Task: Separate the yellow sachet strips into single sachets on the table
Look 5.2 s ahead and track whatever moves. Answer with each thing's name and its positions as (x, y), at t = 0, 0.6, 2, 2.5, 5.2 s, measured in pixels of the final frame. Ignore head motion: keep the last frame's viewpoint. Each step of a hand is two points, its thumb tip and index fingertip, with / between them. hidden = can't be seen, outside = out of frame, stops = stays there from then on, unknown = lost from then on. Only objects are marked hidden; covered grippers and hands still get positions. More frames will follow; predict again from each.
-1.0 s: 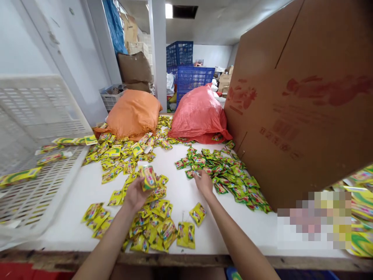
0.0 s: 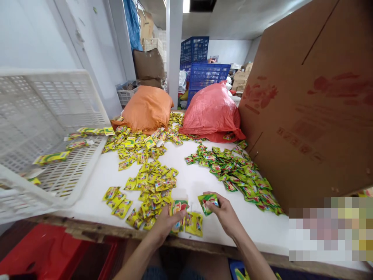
small yellow carton: (178, 212) (188, 219) (204, 215) (211, 221) hidden
green sachet: (209, 202) (195, 203) (213, 208) hidden hidden
left hand: (187, 210)/(186, 207) (194, 228)/(192, 225) (218, 230)/(215, 224) (218, 213)/(214, 210) (168, 171)/(160, 154)
right hand: (206, 200)/(206, 194) (196, 204)/(191, 201) (214, 211)/(214, 215) (221, 216)/(221, 206) unknown

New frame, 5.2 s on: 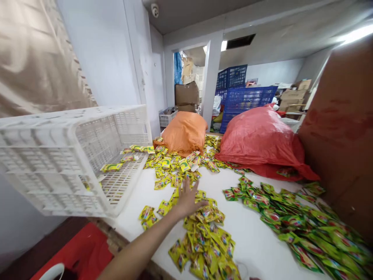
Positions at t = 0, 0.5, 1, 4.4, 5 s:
small yellow carton: hidden hidden (175, 184) outside outside
left hand: (206, 203)/(197, 181) (189, 169)/(185, 167) (175, 186)/(170, 180) outside outside

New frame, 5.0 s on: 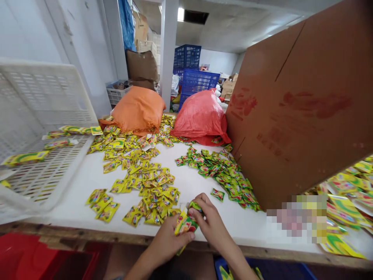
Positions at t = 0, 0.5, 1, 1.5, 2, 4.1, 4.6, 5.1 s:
small yellow carton: (185, 227) (185, 234) (189, 224) (194, 220) (191, 220) hidden hidden hidden
small yellow carton: hidden hidden hidden hidden hidden (117, 144) (117, 146) (161, 194)
left hand: (193, 234)/(191, 229) (193, 241)/(190, 231) (201, 229)/(198, 224) (198, 219)/(192, 203) (191, 210)/(192, 205) (124, 153)/(123, 147) (114, 145)/(113, 143) (148, 189)/(150, 183)
right hand: (192, 208)/(191, 213) (190, 213)/(193, 208) (196, 213)/(193, 223) (204, 217)/(205, 210) (200, 209)/(196, 202) unknown

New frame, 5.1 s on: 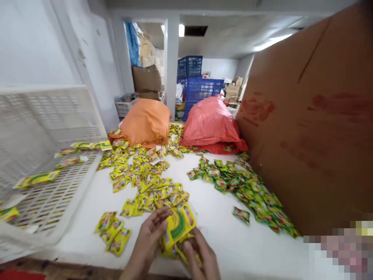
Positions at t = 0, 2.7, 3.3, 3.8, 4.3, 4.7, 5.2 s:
small yellow carton: (180, 224) hidden (215, 272) (229, 266) (230, 257) (229, 263) (226, 266)
bunch of green and yellow sachets: hidden (230, 239) (227, 246) (235, 246) hidden hidden hidden
right hand: (186, 245)/(183, 226) (229, 242)/(225, 234) (229, 250)/(222, 249) (244, 249)/(235, 248) (239, 250)/(235, 247) (237, 254)/(230, 248) (230, 253)/(226, 245)

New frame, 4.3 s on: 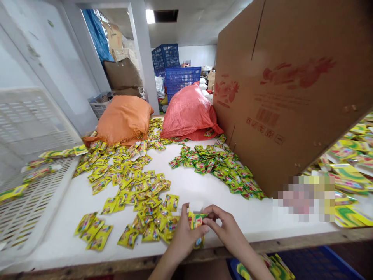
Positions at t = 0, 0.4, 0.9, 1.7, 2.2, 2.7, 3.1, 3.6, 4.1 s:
small yellow carton: (197, 226) (195, 231) (192, 233) (188, 233) (185, 231) (185, 232) stops
right hand: (205, 218)/(202, 216) (201, 221)/(197, 218) (195, 222)/(192, 216) (193, 217)/(188, 216) (191, 221)/(188, 218) (187, 219)/(185, 217) (183, 215)/(182, 219) (183, 217)/(181, 222) (186, 223)/(180, 226)

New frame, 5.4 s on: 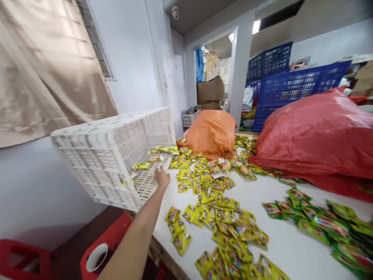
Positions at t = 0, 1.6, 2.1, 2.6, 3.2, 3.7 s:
small yellow carton: hidden hidden hidden (132, 187) (177, 209) (193, 242)
left hand: (169, 173)/(164, 167) (165, 217)/(156, 206) unknown

